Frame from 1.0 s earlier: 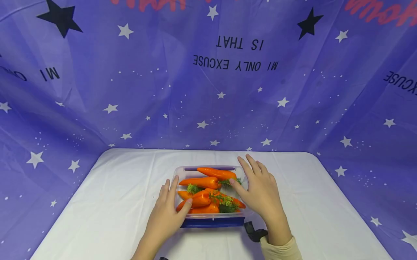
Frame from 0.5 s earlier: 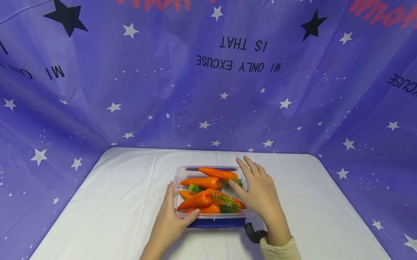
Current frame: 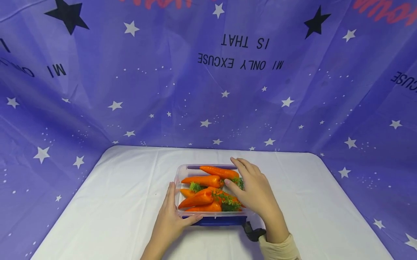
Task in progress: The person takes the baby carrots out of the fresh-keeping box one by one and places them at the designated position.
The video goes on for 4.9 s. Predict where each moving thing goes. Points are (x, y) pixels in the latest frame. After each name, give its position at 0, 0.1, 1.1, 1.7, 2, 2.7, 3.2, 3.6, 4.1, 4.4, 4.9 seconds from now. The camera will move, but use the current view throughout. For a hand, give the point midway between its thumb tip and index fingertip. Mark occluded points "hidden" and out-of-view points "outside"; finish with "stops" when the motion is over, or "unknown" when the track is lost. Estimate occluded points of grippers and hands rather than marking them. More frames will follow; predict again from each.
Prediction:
right hand: (227, 170) (225, 170) (204, 179) (194, 185) (192, 187) (189, 192) (189, 197) (189, 198) (191, 203) (192, 203) (196, 196)

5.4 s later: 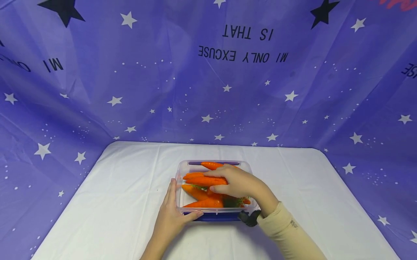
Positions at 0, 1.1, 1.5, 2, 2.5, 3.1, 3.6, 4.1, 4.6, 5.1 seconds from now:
orange carrot with green top: (209, 181) (238, 160) (252, 158) (262, 161) (261, 170) (259, 174) (259, 175) (261, 174) (256, 177) (256, 177)
right hand: (203, 183) (233, 160) (247, 156) (258, 159) (256, 167) (255, 170) (256, 174) (259, 172) (262, 153) (233, 159)

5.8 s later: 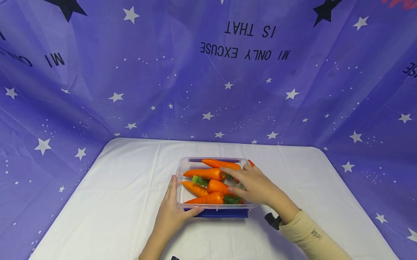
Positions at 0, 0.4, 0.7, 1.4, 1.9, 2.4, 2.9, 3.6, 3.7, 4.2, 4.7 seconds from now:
orange carrot with green top: (225, 189) (225, 189) (225, 189) (225, 189) (225, 188) (226, 187) (228, 184) (245, 166) (249, 162) (265, 161) (274, 167)
right hand: (223, 181) (224, 184) (223, 186) (221, 188) (221, 187) (223, 187) (226, 184) (243, 167) (247, 163) (264, 161) (274, 167)

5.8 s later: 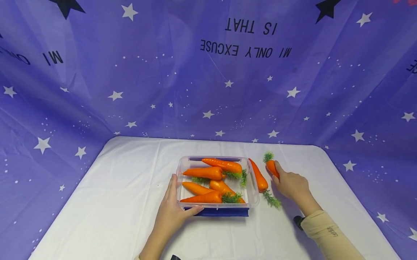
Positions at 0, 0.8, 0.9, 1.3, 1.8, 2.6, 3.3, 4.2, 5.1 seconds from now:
right hand: (275, 170) (276, 174) (276, 175) (278, 177) (280, 175) (253, 154) (219, 161) (204, 171) (203, 176)

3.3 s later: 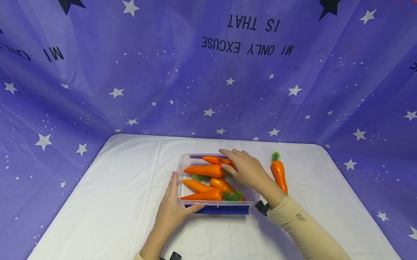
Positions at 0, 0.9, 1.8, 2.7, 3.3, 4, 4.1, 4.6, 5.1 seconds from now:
orange carrot with green top: (207, 170) (207, 170) (206, 171) (208, 171) (209, 172) (214, 169) (216, 167) (224, 160) (240, 155)
right hand: (219, 159) (205, 169) (204, 173) (206, 175) (207, 174) (213, 170) (214, 169) (220, 161) (236, 155)

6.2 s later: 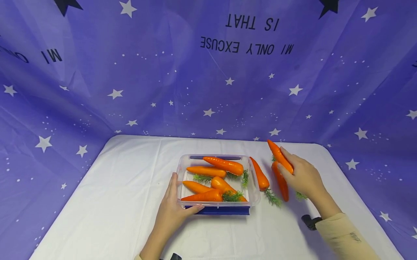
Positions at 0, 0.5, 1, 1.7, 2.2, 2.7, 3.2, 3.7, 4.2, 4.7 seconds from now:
orange carrot with green top: (281, 157) (294, 164) (296, 169) (297, 175) (297, 176) (297, 178) (297, 178) (301, 180) stops
right hand: (279, 156) (292, 162) (294, 167) (294, 173) (293, 176) (294, 177) (294, 177) (296, 165) (268, 152) (236, 154)

